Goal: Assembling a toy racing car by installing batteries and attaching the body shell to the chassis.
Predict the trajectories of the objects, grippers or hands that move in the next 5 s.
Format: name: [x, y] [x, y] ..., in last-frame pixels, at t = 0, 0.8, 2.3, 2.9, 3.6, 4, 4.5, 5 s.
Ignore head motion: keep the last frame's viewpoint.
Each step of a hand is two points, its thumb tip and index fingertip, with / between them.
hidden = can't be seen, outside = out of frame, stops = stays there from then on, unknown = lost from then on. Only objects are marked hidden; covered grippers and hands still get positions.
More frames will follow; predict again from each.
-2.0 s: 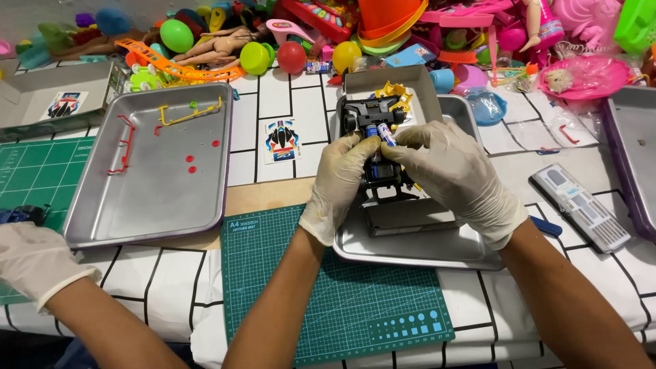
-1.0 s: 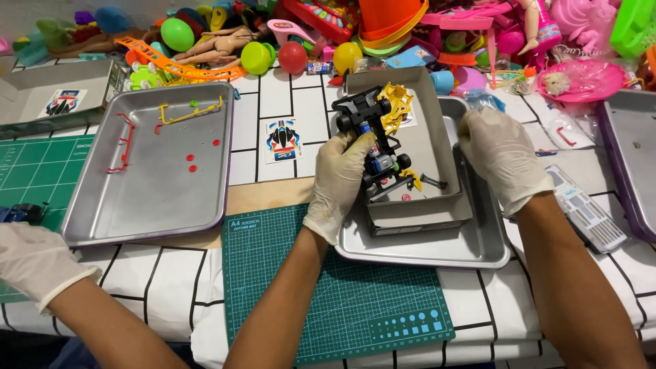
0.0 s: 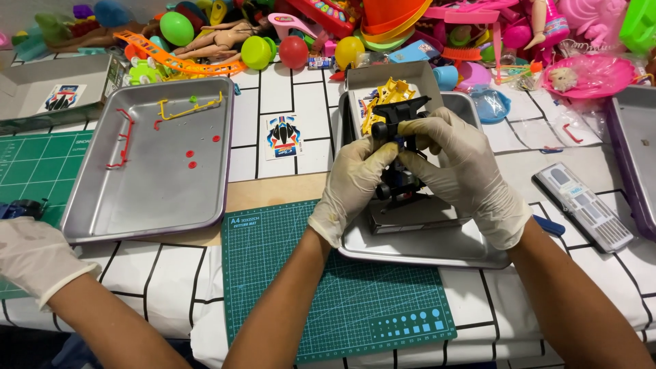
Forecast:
black toy car chassis: [398, 149] [385, 143] [395, 147] [400, 156] [375, 139] [378, 144] [383, 151] [386, 147]
small black battery clip: [433, 180] [433, 180] [433, 180] [433, 180] [433, 180] [432, 167] [432, 153] [432, 139]
left hand: [400, 145]/[401, 147] [375, 132]/[384, 140] [394, 130]/[390, 117] [406, 139]/[393, 131] [375, 119]/[373, 113] [388, 129]/[383, 130] [392, 136]/[385, 127] [391, 142]/[391, 131]
right hand: [399, 151]/[399, 130] [470, 99]/[473, 87] [418, 128]/[421, 117] [407, 141]/[416, 120] [413, 130]/[411, 115] [429, 177]/[429, 168] [423, 177]/[420, 171] [435, 129]/[434, 115]

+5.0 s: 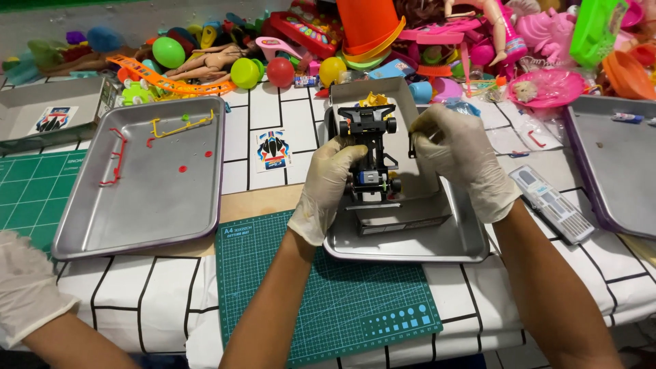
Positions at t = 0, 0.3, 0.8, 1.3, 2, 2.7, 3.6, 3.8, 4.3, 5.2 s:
black toy car chassis: [370, 154] [386, 152] [453, 166] [522, 314] [562, 343] outside outside outside outside outside
small black battery clip: [412, 147] [454, 140] hidden hidden hidden hidden hidden hidden hidden hidden
left hand: [375, 148]/[374, 139] [382, 159]/[382, 147] [449, 172]/[437, 142] [515, 311]/[503, 267] [529, 333]/[532, 308] outside outside outside outside outside
right hand: [414, 137]/[413, 124] [454, 142]/[456, 108] [547, 201]/[554, 189] [527, 307]/[537, 312] [576, 345]/[580, 343] outside outside outside outside outside

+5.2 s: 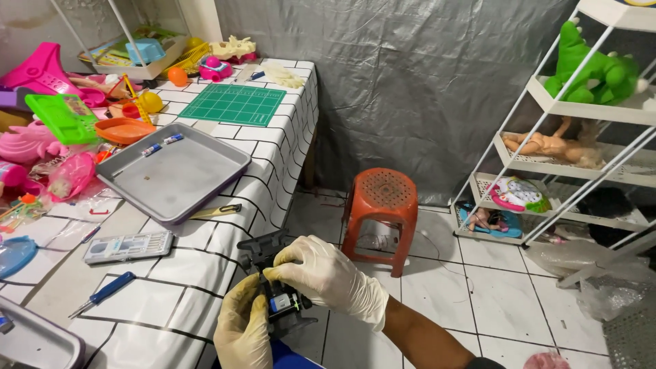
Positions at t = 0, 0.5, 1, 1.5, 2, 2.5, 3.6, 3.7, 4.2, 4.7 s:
black toy car chassis: [275, 286] [268, 286] [231, 300] [245, 297] [209, 324] [186, 356] outside outside outside outside
left hand: [263, 295]/[255, 278] [257, 298]/[249, 281] [222, 320]/[211, 304] [233, 316]/[223, 300] [194, 349]/[181, 334] outside/[165, 362] outside outside outside outside
right hand: [279, 270]/[269, 271] [273, 281]/[261, 271] [236, 286]/[247, 271] [253, 284]/[251, 254] [219, 309]/[214, 274] [194, 341]/[186, 302] outside/[133, 347] outside/[110, 357] outside outside

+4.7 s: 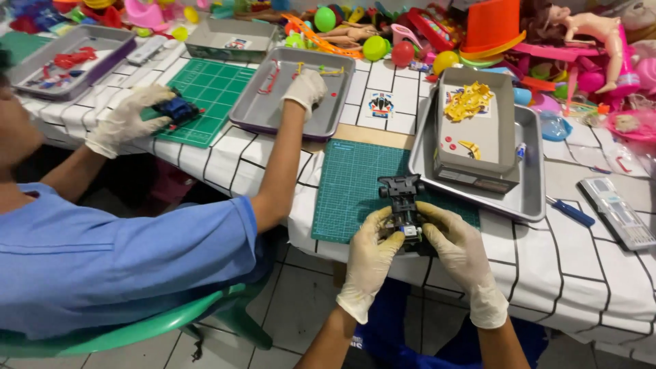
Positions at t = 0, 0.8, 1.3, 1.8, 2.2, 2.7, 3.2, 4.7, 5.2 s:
black toy car chassis: [404, 211] [359, 160] [360, 159] [351, 161] [356, 161] [380, 192] [414, 235] [554, 304] [554, 321]
left hand: [408, 234]/[392, 206] [355, 173]/[349, 155] [220, 114]/[223, 111] [345, 179]/[345, 164] [348, 177]/[344, 155] [370, 212]/[364, 188] [409, 238]/[410, 226] unknown
right hand: [422, 226]/[423, 204] [394, 218]/[392, 182] [213, 118]/[213, 110] [203, 118]/[200, 113] [329, 177]/[332, 162] [410, 214]/[419, 188] [422, 233]/[442, 203] [577, 342]/[560, 323] [562, 339]/[555, 331]

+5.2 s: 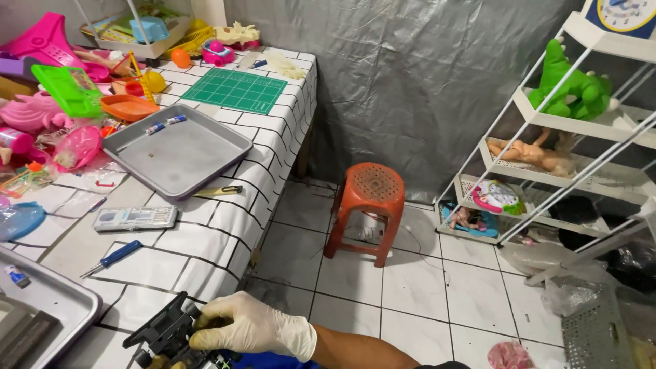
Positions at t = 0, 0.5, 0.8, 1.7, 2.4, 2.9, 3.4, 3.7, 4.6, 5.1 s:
black toy car chassis: [179, 338] outside outside outside outside outside outside outside outside outside
shallow cardboard parts box: [12, 330] [12, 330] [12, 330] [12, 330] [12, 330] [12, 330] [12, 330] [12, 330] outside outside
right hand: [193, 340]/[192, 334] outside outside outside outside outside outside outside outside outside

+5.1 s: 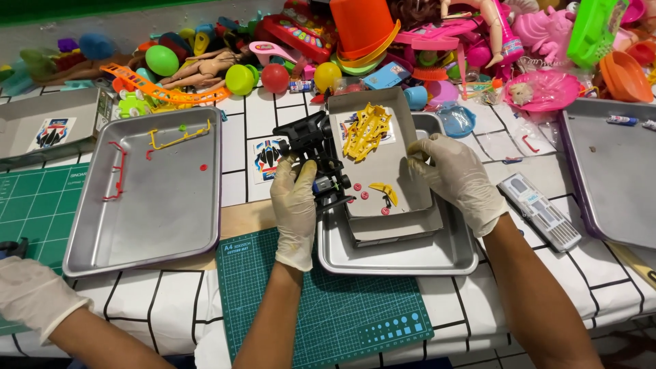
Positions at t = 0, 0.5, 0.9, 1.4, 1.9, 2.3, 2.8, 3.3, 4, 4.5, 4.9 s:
black toy car chassis: [317, 162] [315, 164] [311, 162] [309, 162] [313, 162] [323, 167] [326, 171] [339, 172] [342, 175] [333, 173] [330, 171]
shallow cardboard parts box: [380, 154] [378, 145] [382, 129] [379, 136] [379, 147] stops
yellow car body shell: [366, 131] [363, 125] [370, 107] [365, 116] [363, 130] [362, 131] [372, 135] [365, 157] [343, 158] [332, 155] [332, 156]
left hand: [313, 163]/[305, 152] [312, 162]/[304, 152] [307, 162]/[304, 156] [302, 166]/[296, 158] [306, 165]/[297, 154] [315, 175]/[303, 158] [323, 172]/[303, 155] [322, 171]/[315, 154] [328, 179]/[312, 164] [312, 173]/[297, 162] [312, 164]/[303, 149]
right hand: [416, 162]/[412, 152] [421, 146]/[413, 140] [433, 131]/[425, 127] [424, 137]/[418, 133] [414, 145]/[411, 137] [387, 152]/[374, 124] [373, 147]/[370, 129] [362, 165]/[365, 149] [355, 159]/[360, 131] [353, 185]/[349, 136] [352, 185]/[346, 139]

